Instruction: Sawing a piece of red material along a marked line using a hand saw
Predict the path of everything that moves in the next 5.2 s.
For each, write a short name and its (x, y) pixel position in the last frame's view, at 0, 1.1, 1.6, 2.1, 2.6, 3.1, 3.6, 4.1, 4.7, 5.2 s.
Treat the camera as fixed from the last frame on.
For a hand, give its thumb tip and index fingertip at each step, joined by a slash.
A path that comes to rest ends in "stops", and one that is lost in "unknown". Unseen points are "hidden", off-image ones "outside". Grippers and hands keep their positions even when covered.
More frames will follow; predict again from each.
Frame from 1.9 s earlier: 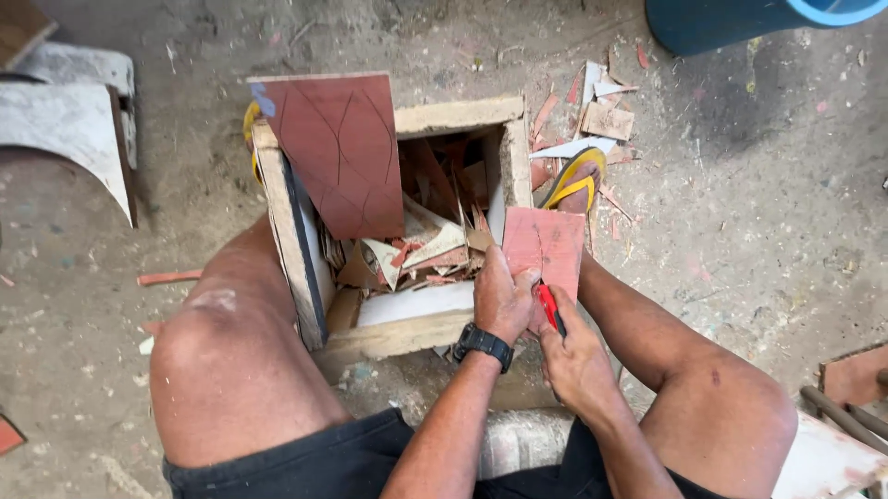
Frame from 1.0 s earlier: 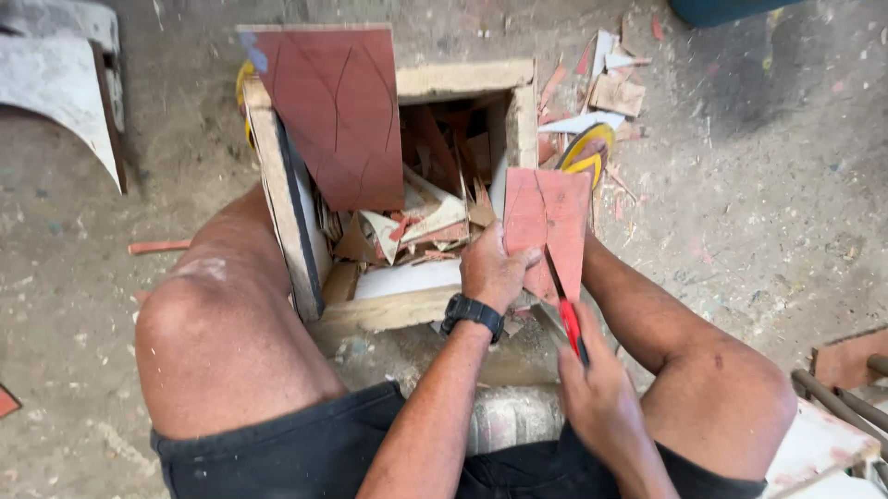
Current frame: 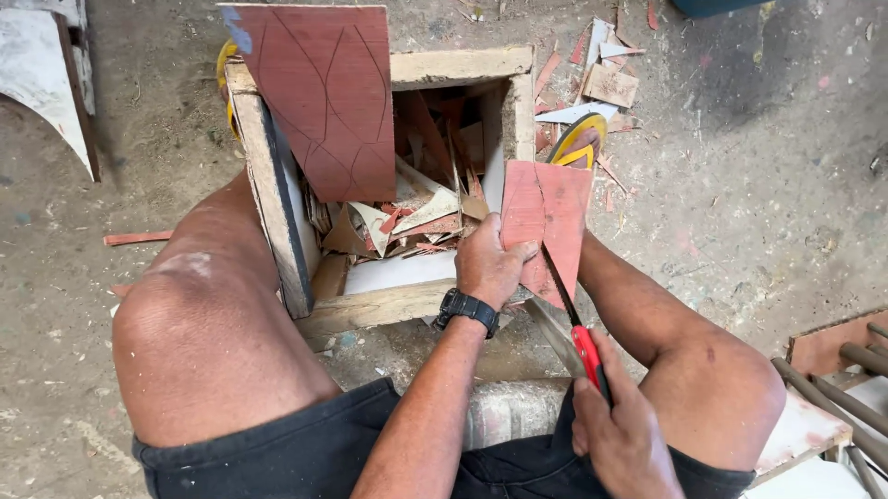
hand saw with red and black handle: (581, 337) (554, 275) (554, 264) (555, 283) (586, 351) (554, 281) (555, 282) (585, 348) (552, 263) (551, 261)
small red board piece: (541, 219) (541, 216) (540, 205) (539, 205) (538, 209) (539, 209) (540, 211) (539, 212) (541, 189) (538, 189)
left hand: (532, 247)/(514, 241) (536, 244)/(513, 236) (535, 233)/(512, 228) (533, 236)/(513, 233) (530, 236)/(510, 232) (543, 248)/(518, 230) (533, 244)/(515, 233) (534, 243)/(524, 224) (533, 225)/(524, 219) (533, 224)/(515, 215)
right hand: (582, 380)/(592, 327) (553, 306)/(557, 267) (555, 298)/(559, 257) (557, 316)/(563, 272) (590, 396)/(583, 340) (550, 316)/(559, 271) (551, 319)/(556, 277) (587, 395)/(591, 339) (548, 293)/(558, 251) (543, 302)/(552, 254)

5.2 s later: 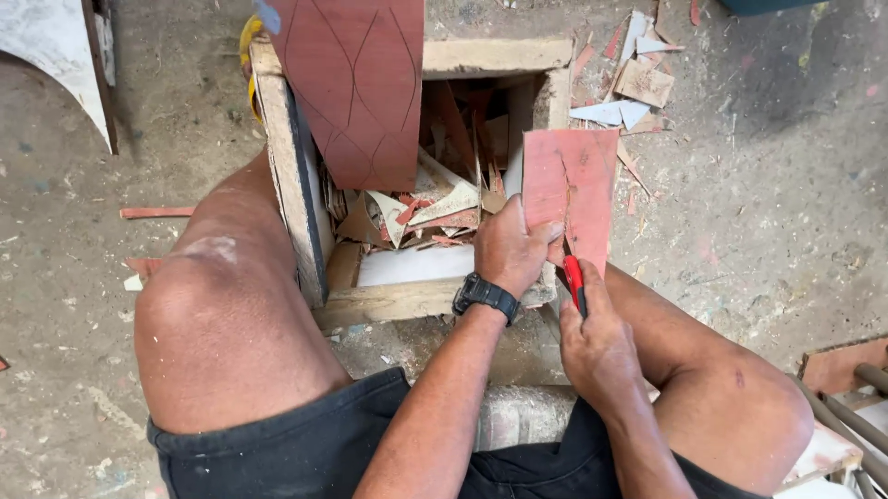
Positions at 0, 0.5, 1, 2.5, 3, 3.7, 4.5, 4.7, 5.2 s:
hand saw with red and black handle: (572, 266) (603, 354) (569, 274) (568, 305) (648, 305) (708, 324) (667, 360) (649, 340) (612, 323)
small red board piece: (563, 190) (562, 192) (557, 189) (541, 192) (574, 233) (659, 391) (577, 373) (566, 411) (557, 403)
left hand: (556, 226)/(537, 215) (554, 223)/(538, 208) (556, 230)/(536, 213) (550, 241)/(540, 230) (573, 282)/(574, 248) (635, 448)/(618, 354) (521, 331)/(527, 311) (553, 356)/(556, 346) (566, 339)/(558, 343)
right hand: (561, 308)/(574, 259) (600, 399)/(603, 345) (563, 308)/(574, 264) (564, 337)/(566, 295) (621, 350)/(669, 301) (704, 388)/(698, 372) (712, 415)/(664, 367) (650, 388)/(628, 345) (589, 375)/(594, 349)

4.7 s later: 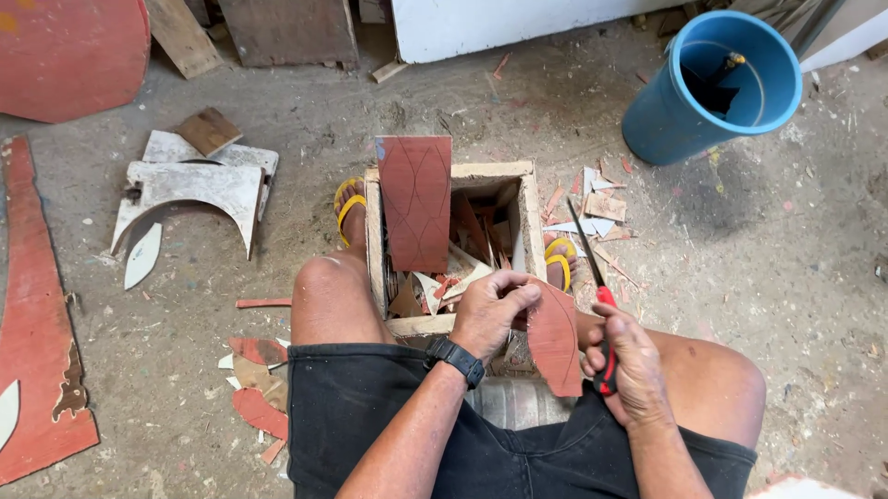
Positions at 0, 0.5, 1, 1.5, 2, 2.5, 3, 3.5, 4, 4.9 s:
hand saw with red and black handle: (604, 291) (581, 291) (592, 294) (585, 294) (569, 297) (571, 299) (567, 301) (562, 295) (566, 299) (559, 295)
small red board piece: (554, 334) (555, 355) (556, 345) (531, 291) (541, 290) (540, 299) (543, 296) (545, 292) (542, 295) (539, 302)
left hand: (536, 289)/(538, 287) (548, 293)/(545, 302) (572, 300)/(565, 305) (537, 275)/(526, 290) (546, 283)/(526, 290) (545, 288)/(531, 295) (546, 283)/(528, 290) (540, 280)/(533, 290) (539, 278)/(532, 287) (541, 284)/(526, 292)
right hand: (611, 319)/(596, 306) (574, 331)/(576, 317) (576, 326)/(579, 312) (578, 326)/(591, 299) (573, 324)/(581, 302) (572, 327)/(574, 302) (570, 329)/(572, 305) (558, 313)/(562, 293) (561, 325)/(564, 301) (560, 315)/(563, 293)

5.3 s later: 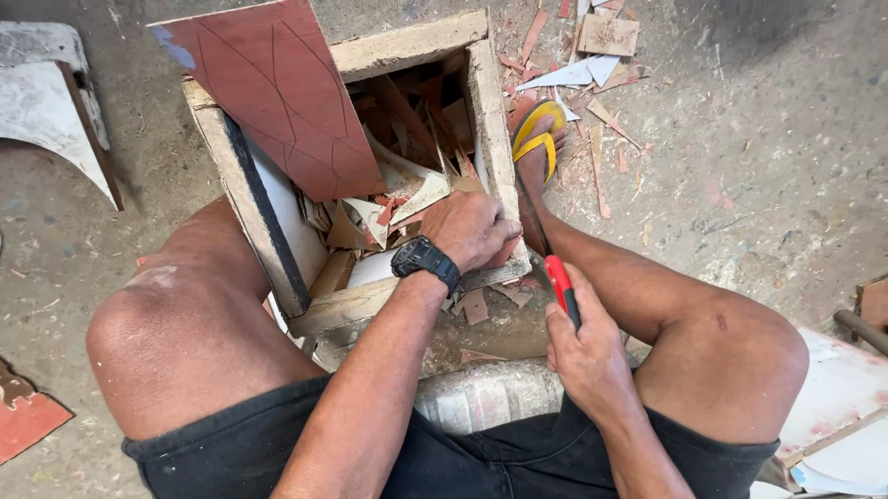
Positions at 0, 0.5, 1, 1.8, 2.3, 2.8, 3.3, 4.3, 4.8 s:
hand saw with red and black handle: (552, 262) (535, 261) (565, 257) (542, 255) (548, 266) (546, 279) stops
left hand: (515, 229)/(494, 235) (513, 228)/(501, 234) (505, 202)/(492, 213) (510, 207)/(495, 218) stops
right hand: (552, 304)/(553, 260) (536, 297)/(537, 258) (562, 304)/(572, 259) (544, 303)/(550, 254) (550, 315)/(553, 266) (548, 330)/(553, 280) stops

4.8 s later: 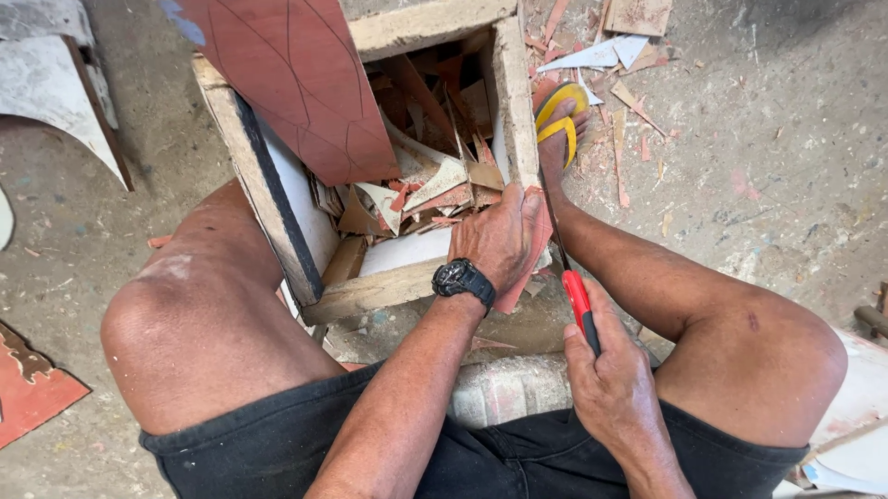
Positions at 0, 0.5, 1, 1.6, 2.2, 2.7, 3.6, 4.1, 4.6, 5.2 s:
hand saw with red and black handle: (570, 277) (569, 254) (557, 221) (579, 272) (566, 271) (558, 232) (558, 232) (577, 202) (570, 269) (553, 226)
right hand: (573, 331)/(580, 277) (562, 298)/(574, 247) (552, 252)/(559, 205) (579, 325)/(589, 272) (565, 319)/(564, 266) (551, 264)/(563, 216) (550, 262)/(562, 216) (574, 250)/(583, 206) (568, 321)/(576, 266) (547, 262)/(556, 218)

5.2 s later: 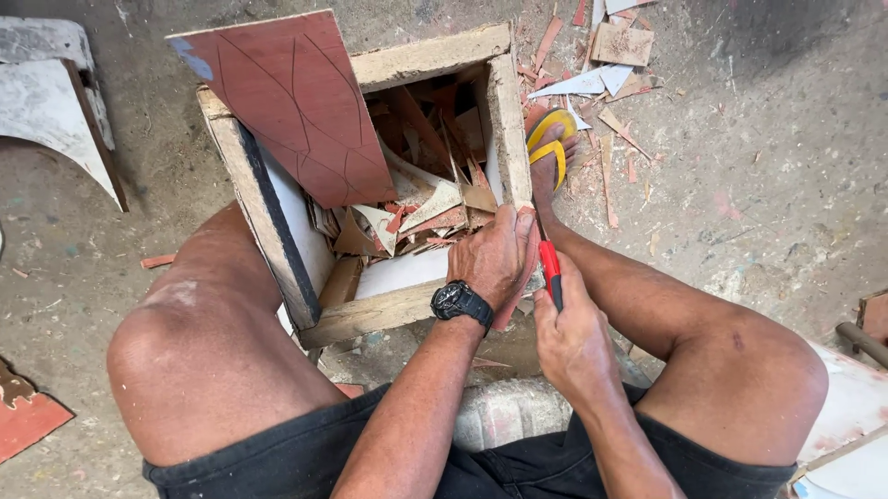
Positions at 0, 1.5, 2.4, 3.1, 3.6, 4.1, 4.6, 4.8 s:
hand saw with red and black handle: (547, 251) (554, 291) (549, 250) (549, 244) (566, 285) (565, 310) (548, 307) (568, 307)
right hand: (542, 285)/(549, 242) (552, 336)/(557, 290) (547, 288)/(550, 250) (550, 281)/(554, 250) (564, 336)/(569, 286) (564, 366)/(568, 312) (545, 357)/(553, 303) (569, 358)/(570, 304)

